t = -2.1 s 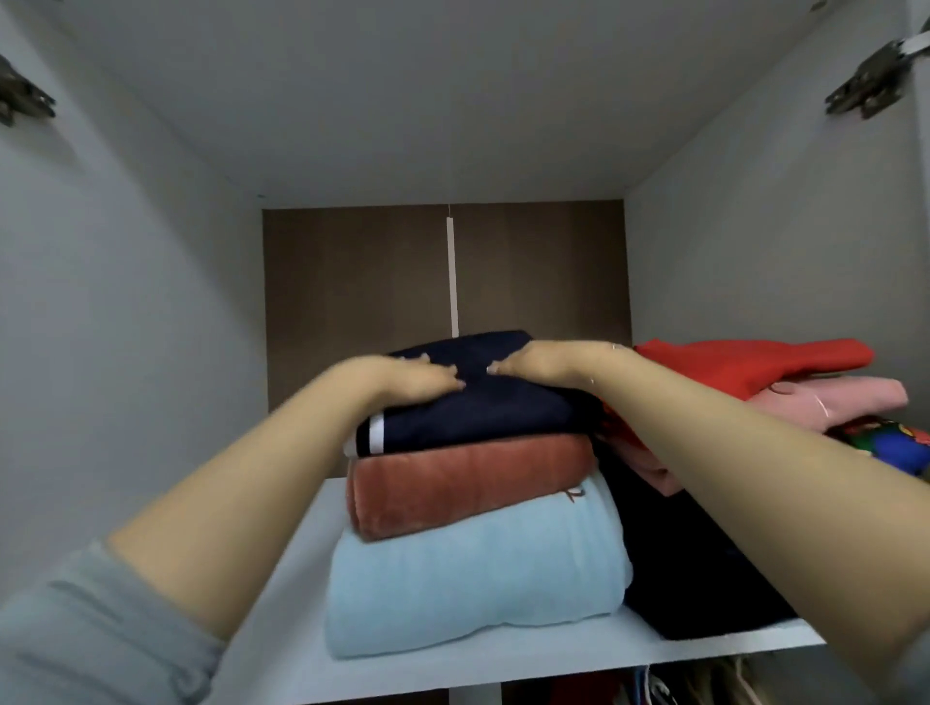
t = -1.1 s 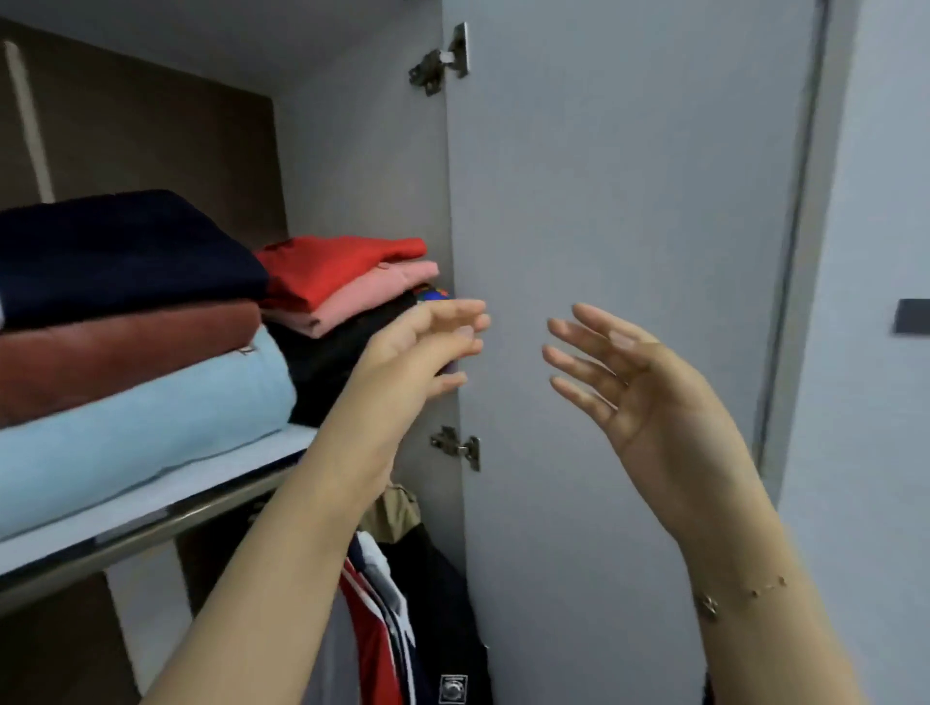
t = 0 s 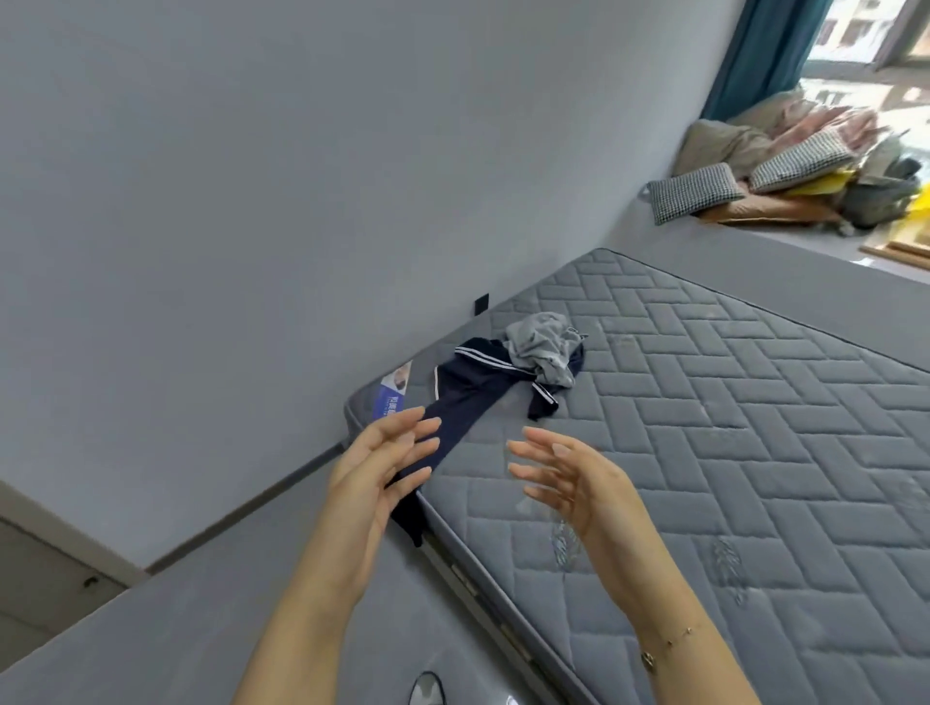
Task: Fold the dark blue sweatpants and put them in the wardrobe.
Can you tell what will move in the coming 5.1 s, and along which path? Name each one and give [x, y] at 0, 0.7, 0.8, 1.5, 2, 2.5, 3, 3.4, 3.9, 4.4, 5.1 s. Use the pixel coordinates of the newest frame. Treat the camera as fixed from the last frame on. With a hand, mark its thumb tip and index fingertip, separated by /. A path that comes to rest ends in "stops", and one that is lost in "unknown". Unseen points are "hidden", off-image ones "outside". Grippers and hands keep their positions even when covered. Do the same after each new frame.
dark blue sweatpants with white stripes: [468, 390] [468, 390] [468, 390] [485, 384] [494, 384] [477, 403] [494, 448] [516, 497] [511, 510] [477, 499] [368, 651]
crumpled light grey garment: [543, 346] [543, 346] [543, 346] [539, 342] [585, 341] [578, 360] stops
left hand: [410, 440]/[424, 415] [487, 349]/[486, 335] [493, 352]/[485, 336] [498, 375]/[500, 362] [497, 371]/[495, 372] [492, 412]/[498, 410] [471, 405]/[478, 396] [521, 452]/[504, 459] [503, 479]/[508, 487] [472, 443]/[482, 467] [459, 636]/outside
right hand: [550, 447]/[520, 434] [536, 350]/[527, 347] [533, 347]/[527, 343] [531, 365]/[530, 352] [591, 357]/[601, 342] [511, 398]/[507, 407] [529, 474]/[526, 472] [508, 535]/[527, 518] [499, 541]/[506, 540] [532, 525]/[533, 522] outside/[457, 656]

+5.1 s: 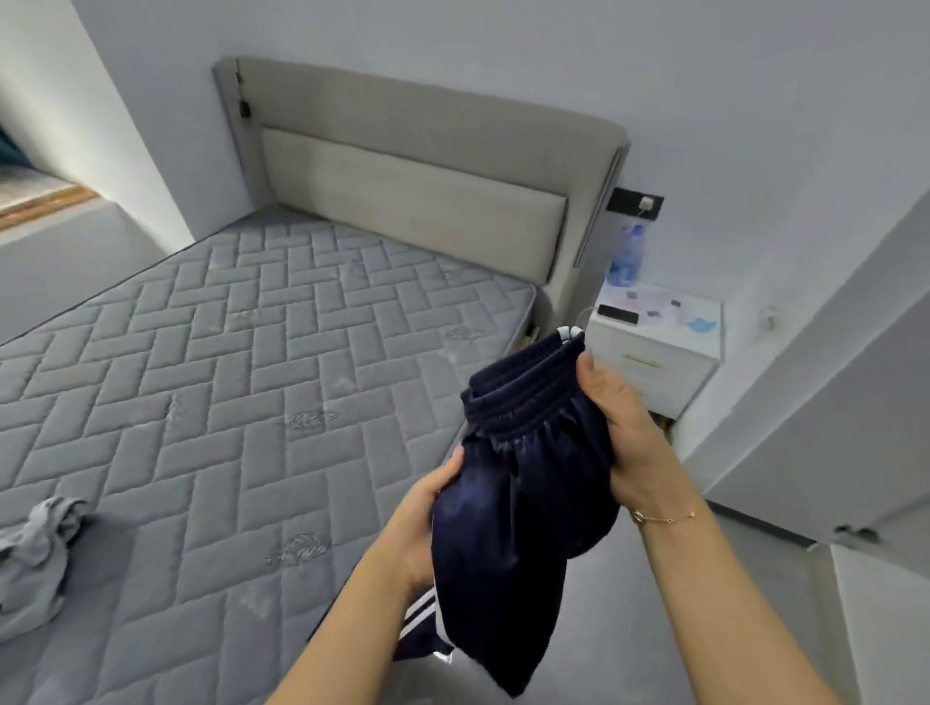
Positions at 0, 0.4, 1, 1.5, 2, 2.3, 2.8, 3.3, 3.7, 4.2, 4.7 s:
dark blue sweatpants with white stripes: [520, 494] [498, 403] [328, 354] [167, 368] [328, 314] [398, 267] [445, 265] [469, 312] [462, 304] [442, 316] [419, 323]
left hand: [482, 445]/[517, 452] [371, 291]/[394, 289] outside/[59, 228] outside [230, 194]/[235, 203] [325, 180]/[330, 187] [409, 215]/[412, 216] [444, 290]/[433, 286] [422, 351]/[417, 344] [375, 372]/[365, 380] [349, 392]/[349, 397]
right hand: [568, 342]/[526, 352] [676, 225]/[629, 247] [362, 133]/[388, 176] [215, 193]/[235, 217] [399, 221]/[402, 226] [449, 207]/[450, 210] [483, 233]/[483, 238] [492, 287]/[499, 280] [455, 342]/[454, 343] [418, 386]/[419, 387] [375, 419]/[373, 422]

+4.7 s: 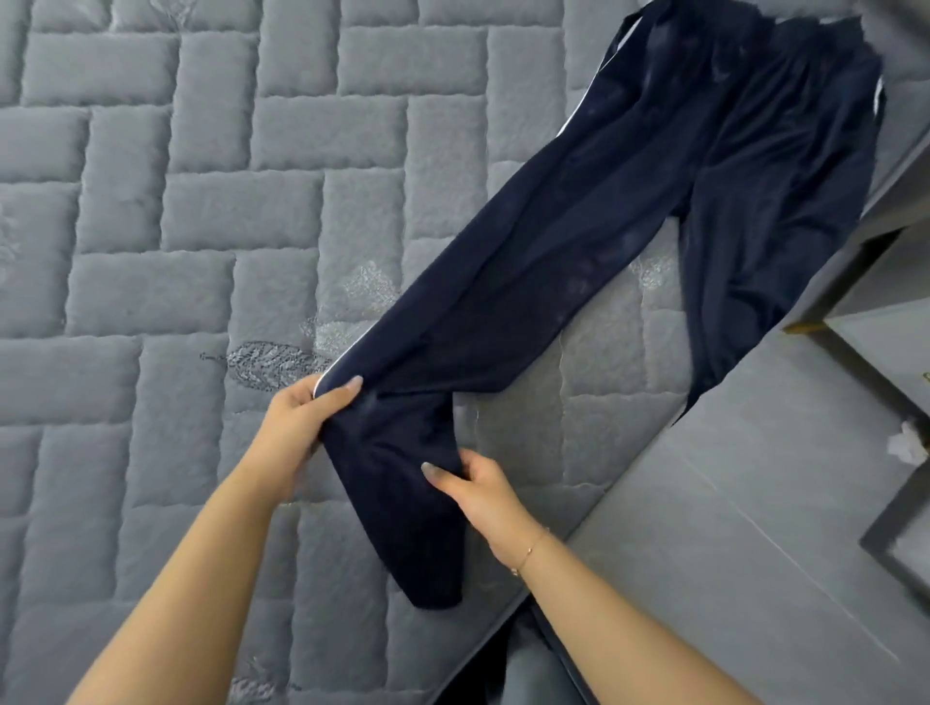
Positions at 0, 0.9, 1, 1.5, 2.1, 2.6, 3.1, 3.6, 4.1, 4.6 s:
dark blue sweatpants with white stripes: [639, 211] [381, 323] [385, 325] [528, 255] [587, 203] [613, 184] [610, 136] [609, 148] [669, 166] [712, 185]
left hand: [362, 385]/[362, 394] [109, 483]/[96, 486] [103, 508]/[83, 483] [384, 413]/[360, 371] [501, 209]/[483, 194] [494, 175]/[472, 171] [544, 119]/[497, 100] [598, 193]/[569, 179] [731, 350]/[702, 357] [807, 426]/[770, 418]
right hand: [420, 461]/[416, 454] [193, 529]/[196, 524] [214, 548]/[216, 544] [479, 415]/[471, 398] [663, 133]/[632, 135] [605, 18]/[607, 14] [617, 55]/[595, 19] [707, 119]/[678, 113] [812, 315]/[815, 286] [879, 262]/[835, 263]

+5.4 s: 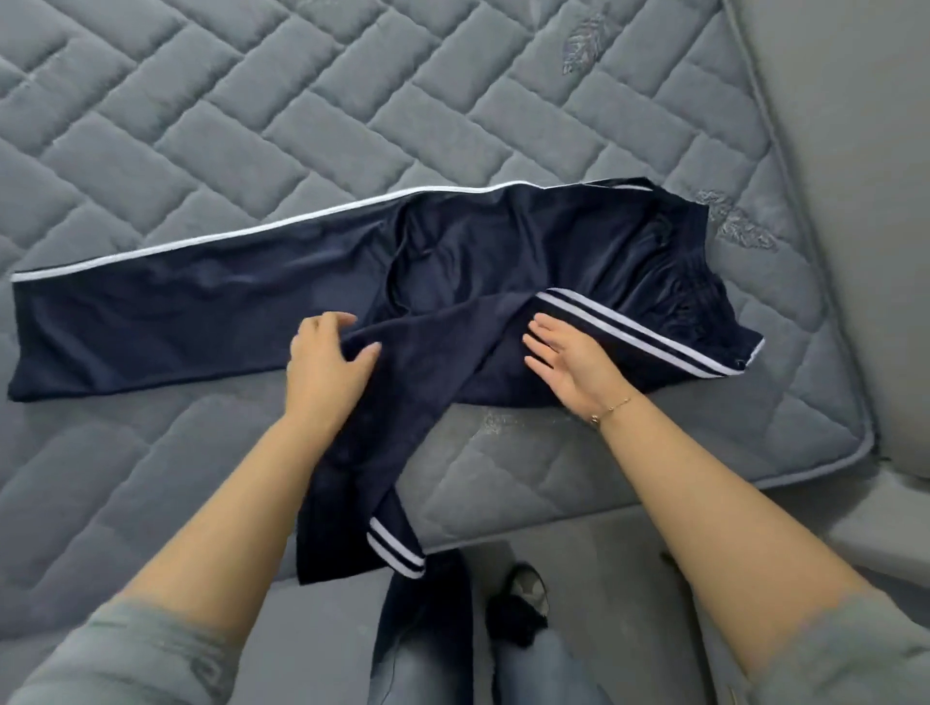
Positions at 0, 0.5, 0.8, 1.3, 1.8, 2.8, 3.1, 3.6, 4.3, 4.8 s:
dark blue sweatpants with white stripes: [443, 320] [507, 306] [508, 291] [456, 272] [457, 266] [364, 283] [305, 275] [359, 275] [216, 267] [242, 276]
left hand: [372, 346]/[346, 324] [499, 353]/[469, 306] [455, 314]/[462, 319] [357, 192]/[352, 216] [371, 191]/[367, 207] [254, 498]/[257, 466] [128, 447]/[139, 436] [220, 407]/[189, 380] [88, 367]/[65, 364] [17, 325]/[30, 314]
right hand: [535, 332]/[532, 314] [710, 376]/[704, 321] [717, 301]/[715, 289] [640, 191]/[659, 186] [679, 187]/[700, 195] [339, 430]/[344, 441] [173, 323]/[166, 321] [309, 392]/[296, 383] [238, 399]/[236, 391] [168, 360]/[172, 369]

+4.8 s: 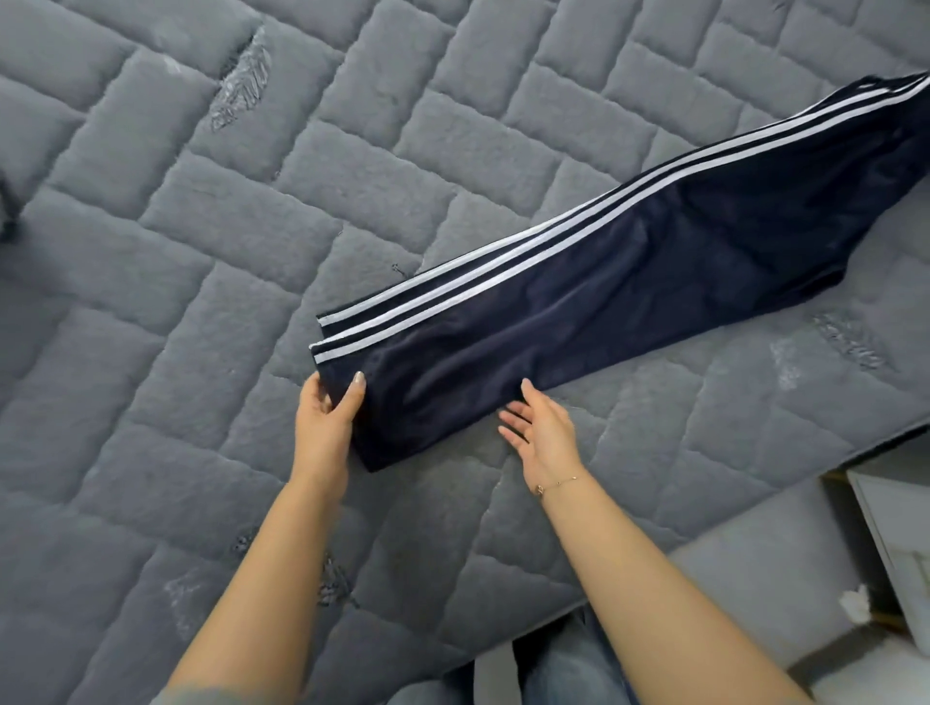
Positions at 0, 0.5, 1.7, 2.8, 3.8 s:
dark blue sweatpants with white stripes: [618, 283] [616, 277] [494, 328] [775, 204] [691, 239]
left hand: [362, 377]/[353, 363] [351, 366]/[339, 377] [146, 435]/[154, 435] [873, 121]/[860, 86] [648, 405]/[637, 346]
right hand: [519, 383]/[516, 390] [529, 384]/[523, 393] [477, 425]/[464, 426] [780, 324]/[757, 328] [708, 323]/[720, 335]

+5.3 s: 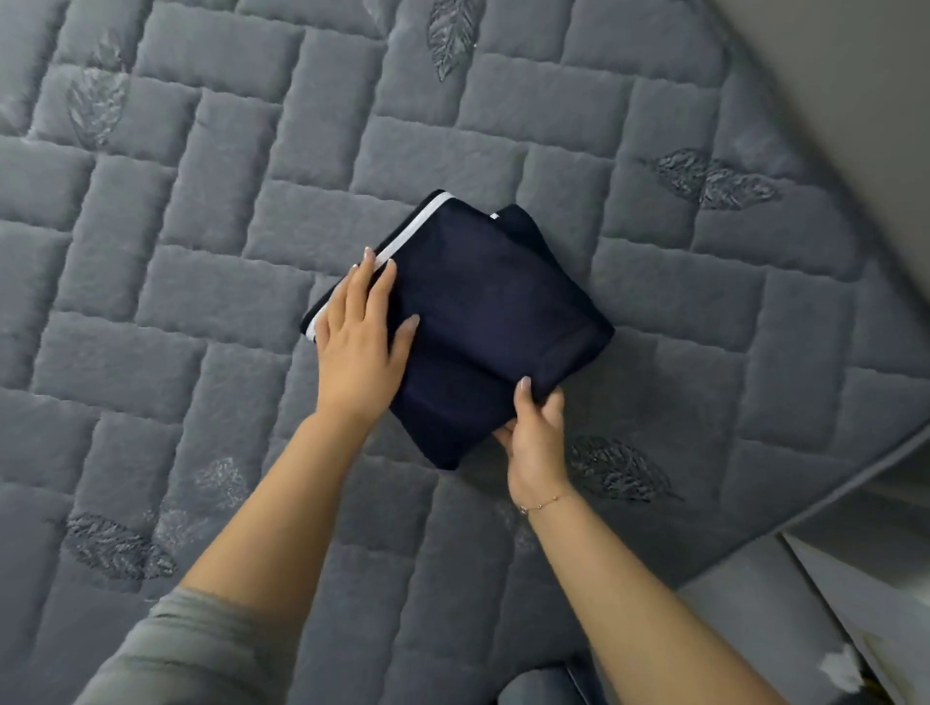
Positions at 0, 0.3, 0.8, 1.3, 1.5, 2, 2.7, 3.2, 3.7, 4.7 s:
dark blue sweatpants with white stripes: [465, 327] [473, 321] [487, 326] [442, 475] [426, 559] outside hidden hidden hidden hidden
left hand: [412, 312]/[384, 262] [403, 257]/[377, 257] [436, 273]/[402, 279] [366, 488]/[386, 483] [338, 583]/[362, 557] unknown
right hand: [522, 375]/[529, 363] [536, 376]/[537, 370] [493, 364]/[546, 366] [494, 428]/[505, 402] [475, 485]/[474, 463] outside unknown

